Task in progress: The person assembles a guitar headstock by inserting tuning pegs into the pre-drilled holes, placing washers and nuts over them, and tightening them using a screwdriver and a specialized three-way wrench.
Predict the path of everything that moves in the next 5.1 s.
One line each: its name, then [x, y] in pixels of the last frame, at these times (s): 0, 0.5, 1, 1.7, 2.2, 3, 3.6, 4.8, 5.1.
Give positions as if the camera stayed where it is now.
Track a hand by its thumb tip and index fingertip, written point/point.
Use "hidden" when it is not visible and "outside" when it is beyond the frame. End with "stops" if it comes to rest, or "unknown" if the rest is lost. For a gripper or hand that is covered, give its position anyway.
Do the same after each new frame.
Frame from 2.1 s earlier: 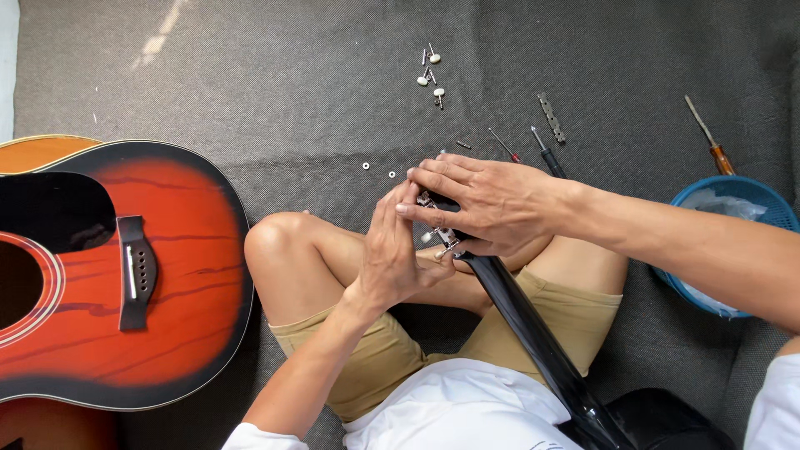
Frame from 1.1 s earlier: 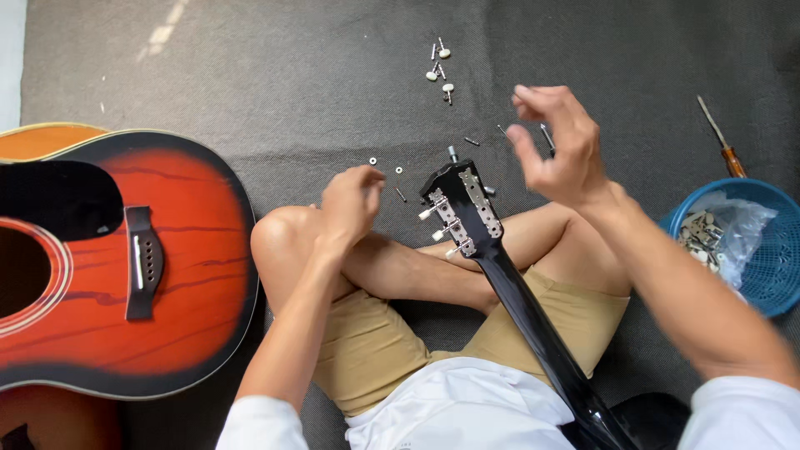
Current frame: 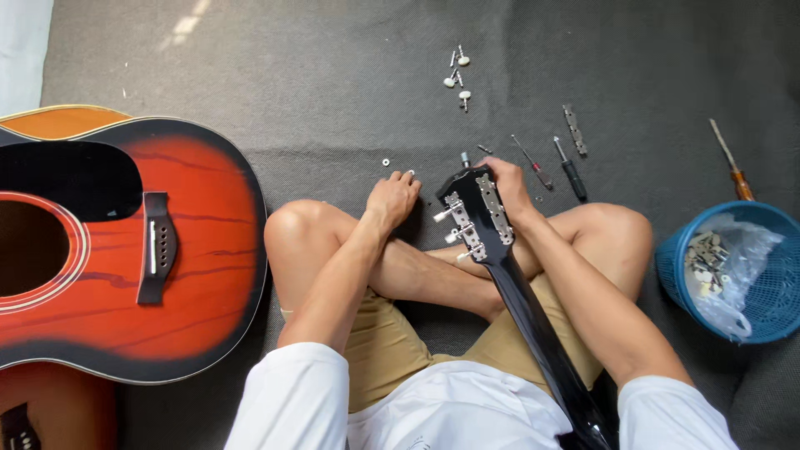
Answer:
small metal tuner gear: hidden hidden hidden hidden hidden [535, 178] [542, 238] hidden hidden
left hand: [412, 193]/[411, 190] [424, 201]/[427, 192] [472, 252]/[478, 249] [467, 242]/[474, 238] [470, 241]/[479, 235] [481, 262]/[476, 243] [487, 254]/[481, 241] [481, 255]/[478, 237] [480, 257]/[474, 237]
right hand: [472, 178]/[469, 173] [529, 174]/[531, 172] [524, 175]/[525, 174] [523, 176]/[524, 174] [519, 176]/[520, 176] [541, 179]/[536, 171] [549, 241]/[541, 230] [485, 251]/[522, 212] [483, 251]/[500, 221]

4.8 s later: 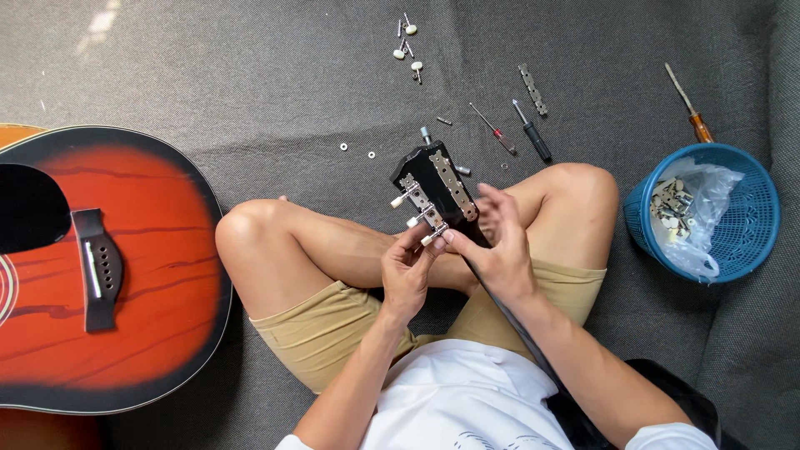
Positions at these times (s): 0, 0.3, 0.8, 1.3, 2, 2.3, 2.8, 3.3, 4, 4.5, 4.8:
right hand: [448, 234]/[482, 189] [446, 235]/[460, 201] [446, 232]/[458, 202] [458, 221]/[460, 206] [392, 186]/[400, 186] [399, 180]/[406, 181] [496, 207]/[500, 203] [449, 241]/[450, 229] [448, 235]/[477, 215] [446, 236]/[465, 175] [536, 130]/[539, 121]

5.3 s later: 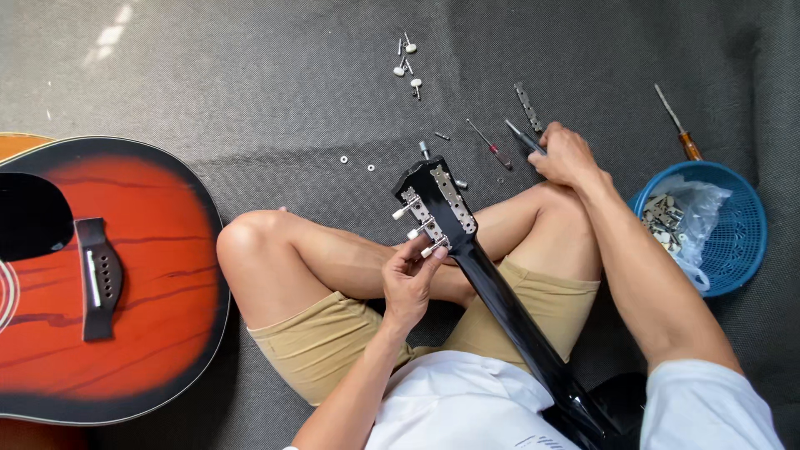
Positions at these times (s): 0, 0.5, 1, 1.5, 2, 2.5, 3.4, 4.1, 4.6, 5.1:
black-handled screwdriver: [530, 143] [543, 199] [503, 265] [498, 266] [478, 277] [465, 278] stops
right hand: [534, 155]/[544, 146] [567, 204]/[569, 182] [525, 283]/[533, 264] [517, 286]/[521, 268] [487, 310]/[488, 288] [465, 304]/[470, 286] [449, 312]/[474, 301] [447, 310]/[484, 296] [445, 311]/[468, 293] [472, 305]/[474, 307]

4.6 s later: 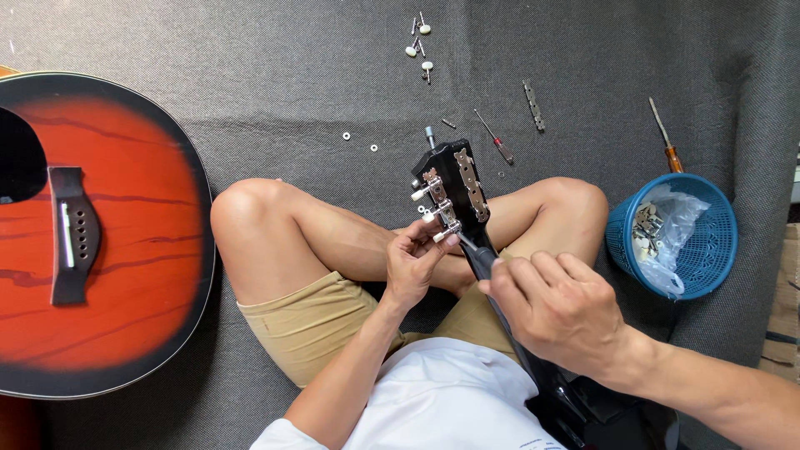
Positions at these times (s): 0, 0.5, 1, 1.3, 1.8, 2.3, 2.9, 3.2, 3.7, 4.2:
right hand: [477, 284]/[500, 269] [503, 280]/[505, 283] [494, 286]/[501, 265] [498, 280]/[495, 269] [499, 282]/[493, 266] [496, 279]/[496, 271] [505, 291]/[486, 262] [506, 285]/[492, 262] [510, 286]/[505, 277] [502, 292]/[492, 279]

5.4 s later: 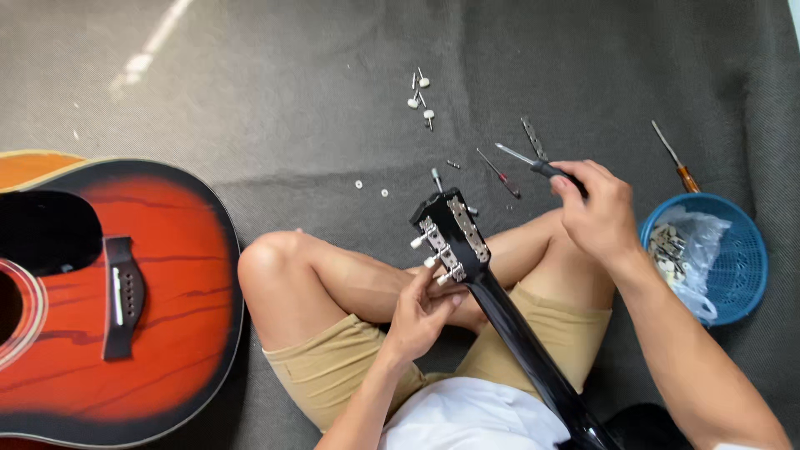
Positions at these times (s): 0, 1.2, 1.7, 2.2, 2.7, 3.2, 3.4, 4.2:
black guitar: [512, 331] [497, 307] [505, 314] [507, 318] [546, 299] [544, 306] [539, 307] [520, 309]
tuning peg with white knob: [429, 116] [424, 118] [439, 147] [440, 149] [466, 152] [480, 198] stops
left hand: [464, 297]/[449, 258] [416, 206]/[424, 217] [395, 205]/[411, 211] [398, 219]/[406, 220] [461, 219]/[436, 170] [479, 206]/[476, 185] [480, 203]/[475, 180] [477, 198]/[471, 173]
right hand: [559, 175]/[552, 168] [418, 124]/[426, 117] [455, 131]/[456, 125] [444, 151]/[443, 143] [469, 152]/[471, 152] [489, 192]/[487, 196] [490, 194]/[488, 196] [488, 188]/[476, 172]

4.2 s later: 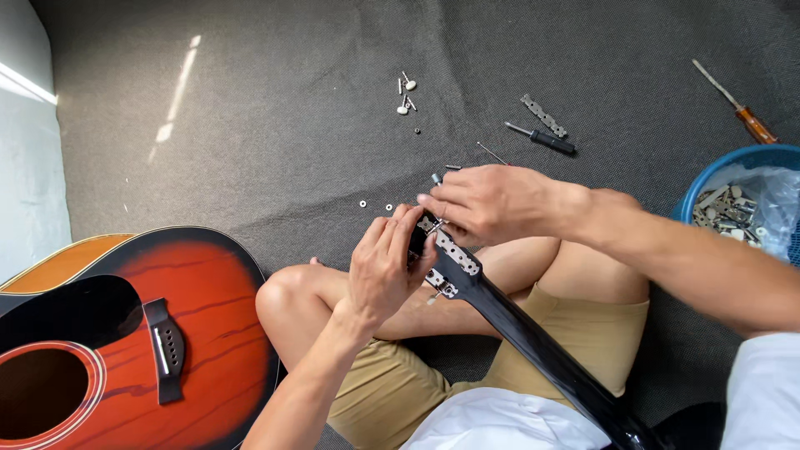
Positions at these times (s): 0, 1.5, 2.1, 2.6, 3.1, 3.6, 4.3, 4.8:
left hand: [433, 230]/[422, 206] [415, 239]/[408, 209] [367, 213]/[369, 193] [389, 188]/[393, 187] [395, 188]/[399, 190] [414, 204]/[416, 204] [416, 212]/[417, 211] [399, 215]/[416, 215]
right hand: [442, 220]/[428, 203] [421, 235]/[406, 210] [445, 136]/[440, 127] [411, 110]/[415, 105] [448, 163]/[448, 154] [442, 213]/[431, 216] [433, 233]/[437, 230] [435, 226]/[432, 224]

